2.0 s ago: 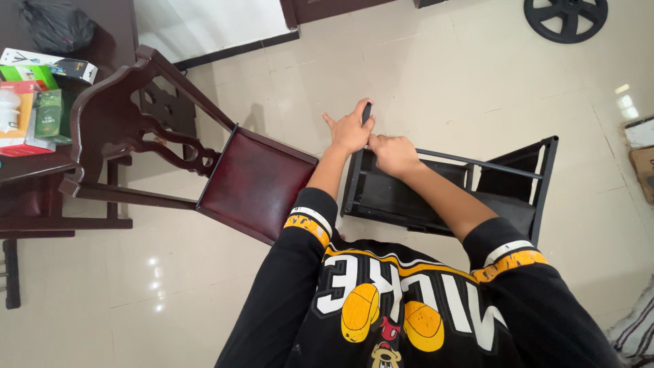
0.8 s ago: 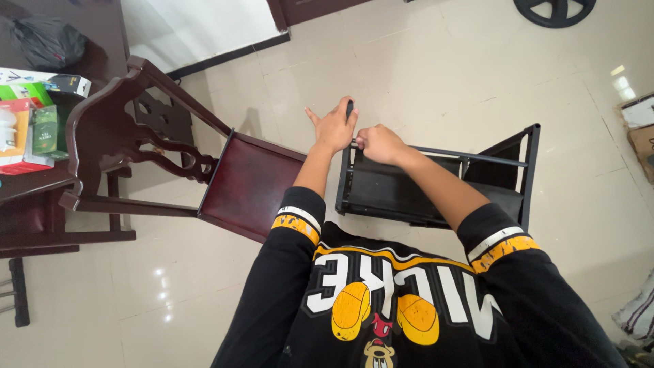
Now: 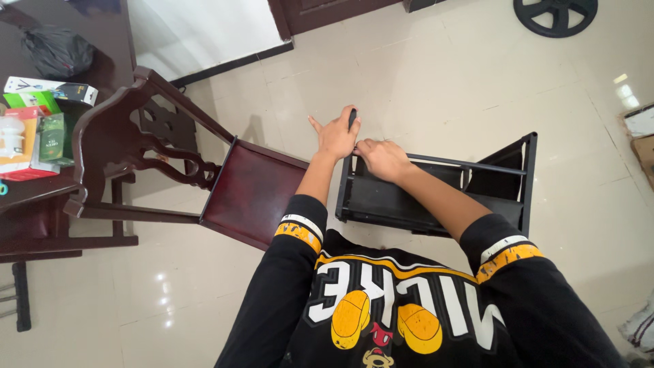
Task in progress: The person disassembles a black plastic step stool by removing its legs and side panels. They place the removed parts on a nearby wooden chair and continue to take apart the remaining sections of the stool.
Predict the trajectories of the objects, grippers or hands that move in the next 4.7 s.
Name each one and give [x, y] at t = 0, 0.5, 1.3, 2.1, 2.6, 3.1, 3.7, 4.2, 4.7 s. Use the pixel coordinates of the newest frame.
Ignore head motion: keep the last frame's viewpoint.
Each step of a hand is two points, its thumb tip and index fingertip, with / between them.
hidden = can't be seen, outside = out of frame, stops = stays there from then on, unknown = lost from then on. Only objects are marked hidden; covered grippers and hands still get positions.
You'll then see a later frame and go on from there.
black plastic rack frame: [439, 192] [437, 193] [440, 196] [440, 195] [435, 192] [426, 191] [399, 185] [396, 184] [400, 180]
thin dark rod: [441, 160] [440, 162] [443, 164] [441, 167] [433, 163] [446, 166] [421, 164] [418, 162] [393, 153]
left hand: [358, 119]/[355, 109] [359, 119]/[355, 109] [359, 122]/[355, 112] [354, 135]/[355, 113] [358, 132]/[353, 112] [405, 140]/[408, 112] [490, 189]/[507, 169] [503, 173]/[487, 179] [463, 168]/[461, 167]
right hand: [358, 152]/[364, 150] [358, 147]/[362, 148] [358, 147]/[360, 159] [353, 153]/[357, 161] [351, 158]/[348, 148] [526, 177]/[545, 163] [511, 184]/[517, 174] [513, 185]/[521, 175] [517, 183]/[527, 174]

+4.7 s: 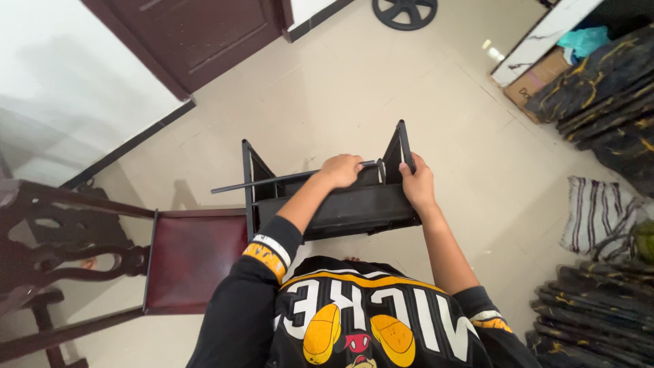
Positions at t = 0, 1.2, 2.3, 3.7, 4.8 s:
black plastic rack frame: [329, 192] [362, 197] [362, 197] [388, 196] [379, 188]
thin dark rod: [293, 176] [168, 244] [148, 277] [146, 263] [146, 263]
black fabric panel: [342, 208] [342, 208] [342, 208] [363, 213] [364, 197]
left hand: [360, 167]/[361, 166] [144, 294]/[137, 285] [153, 308]/[144, 301] [256, 186]/[240, 171] [254, 178]/[247, 180]
right hand: [404, 165]/[410, 153] [212, 220]/[203, 196] [194, 275]/[187, 264] [255, 218]/[255, 211] [258, 208]/[263, 201]

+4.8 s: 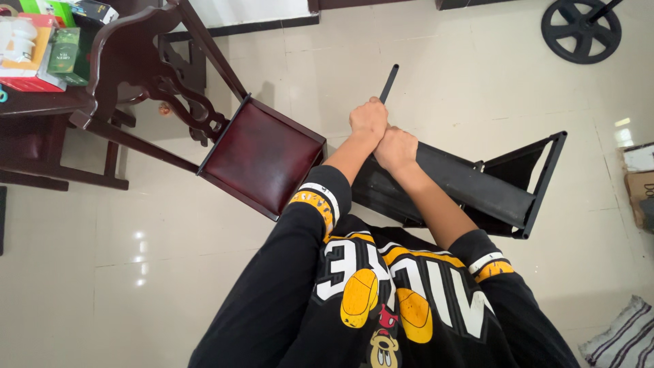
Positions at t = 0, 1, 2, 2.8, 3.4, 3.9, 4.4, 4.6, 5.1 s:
black plastic rack frame: [460, 189] [449, 199] [451, 196] [448, 190] [428, 181] stops
thin dark rod: hidden hidden hidden [458, 131] [450, 151] [458, 161] [468, 162] [470, 160] [464, 164]
black fabric panel: [465, 186] [462, 186] [456, 187] [470, 169] [436, 167] [445, 174] [452, 176] stops
left hand: [382, 110]/[373, 108] [388, 105]/[382, 113] [382, 107]/[370, 125] [364, 115]/[370, 122] [376, 119]/[380, 112] [388, 128]/[386, 133] [390, 150]/[401, 138] [399, 157]/[410, 148] [397, 153]/[394, 152]
right hand: [376, 138]/[383, 134] [378, 141]/[375, 143] [374, 138]/[374, 146] [389, 138]/[386, 122] [511, 176]/[536, 168] [544, 191]/[544, 190] stops

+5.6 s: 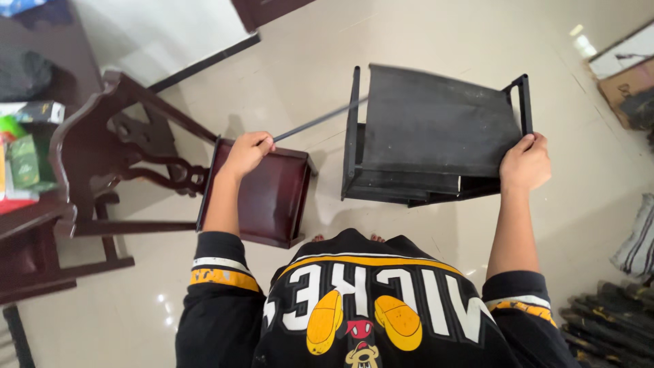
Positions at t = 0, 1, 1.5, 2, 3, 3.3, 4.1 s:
black plastic rack frame: [434, 176] [406, 164] [406, 164] [406, 164] [449, 165] stops
thin dark rod: [317, 121] [249, 173] [218, 186] [219, 187] hidden hidden hidden
thin dark rod: hidden hidden hidden hidden [431, 188] [439, 190] [456, 177]
black fabric panel: [437, 125] [404, 203] [404, 203] [404, 203] [439, 200] [449, 201] [464, 191]
left hand: [270, 141]/[270, 150] [237, 218]/[235, 211] [235, 226]/[221, 214] [252, 214]/[241, 202] [358, 128]/[353, 115] [361, 129]/[354, 128] [342, 129]/[330, 120]
right hand: [529, 138]/[532, 138] [314, 179]/[301, 171] [319, 176]/[310, 172] [311, 179]/[301, 177] [354, 162]/[357, 161] [354, 168]/[358, 165] [387, 161]/[387, 148]

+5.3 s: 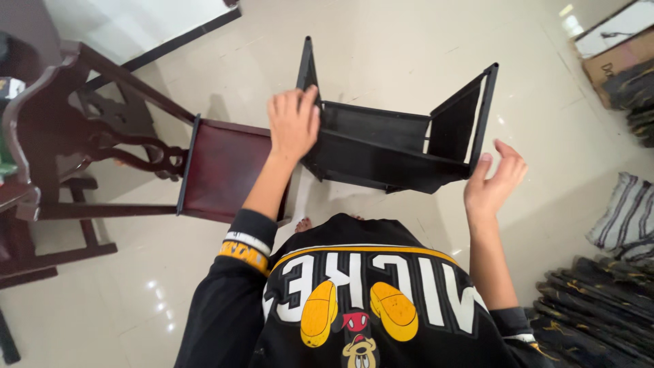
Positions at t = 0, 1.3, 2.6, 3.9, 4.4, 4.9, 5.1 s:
black plastic rack frame: [388, 133] [380, 128] [352, 158] stops
thin dark rod: [388, 149] [380, 152] [440, 124] [260, 154] [301, 158] [268, 162] [247, 137]
black fabric panel: [383, 164] [380, 175] [438, 152] [353, 186] [321, 199] [372, 150] [393, 151]
left hand: [317, 110]/[313, 91] [409, 158]/[400, 154] [336, 132]/[336, 112] [264, 158]/[253, 146] [308, 163]/[307, 151] [184, 170]/[172, 164] [154, 182]/[146, 178]
right hand: [483, 155]/[493, 142] [487, 142]/[476, 133] [541, 127]/[536, 124] [415, 160]/[410, 136] [329, 185]/[326, 139] [380, 146]/[378, 138] [402, 133]/[405, 128]

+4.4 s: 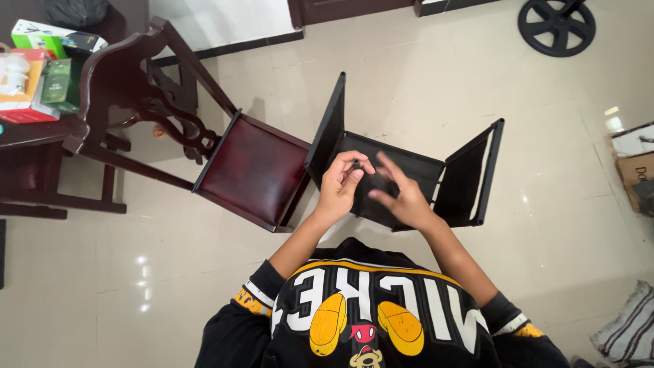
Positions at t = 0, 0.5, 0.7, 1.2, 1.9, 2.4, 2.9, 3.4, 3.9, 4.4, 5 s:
thin dark rod: [357, 164] [327, 159] [310, 135] [402, 140] [422, 139] [440, 167] [456, 144] [426, 101] [299, 105] [226, 143] [204, 141]
black fabric panel: [373, 199] [418, 177] [434, 185] [418, 168] [422, 183] [426, 181] [409, 178] [377, 169] [323, 167] [253, 185] [240, 173]
left hand: [362, 170]/[364, 159] [256, 146]/[247, 138] [223, 150]/[215, 146] [337, 170]/[329, 171] [344, 182]/[347, 178] [360, 191]/[364, 186] [381, 204]/[371, 185] [348, 182]/[348, 193] [276, 180]/[272, 178] [218, 187]/[216, 188] [194, 172]/[192, 167]
right hand: [372, 196]/[381, 155] [422, 178]/[422, 170] [444, 172]/[447, 169] [450, 165]/[435, 153] [451, 166]/[440, 159] [451, 158]/[445, 146] [425, 156]/[413, 156] [478, 136]/[476, 134] [352, 169]/[352, 154] [280, 186]/[281, 184] [270, 180]/[271, 180]

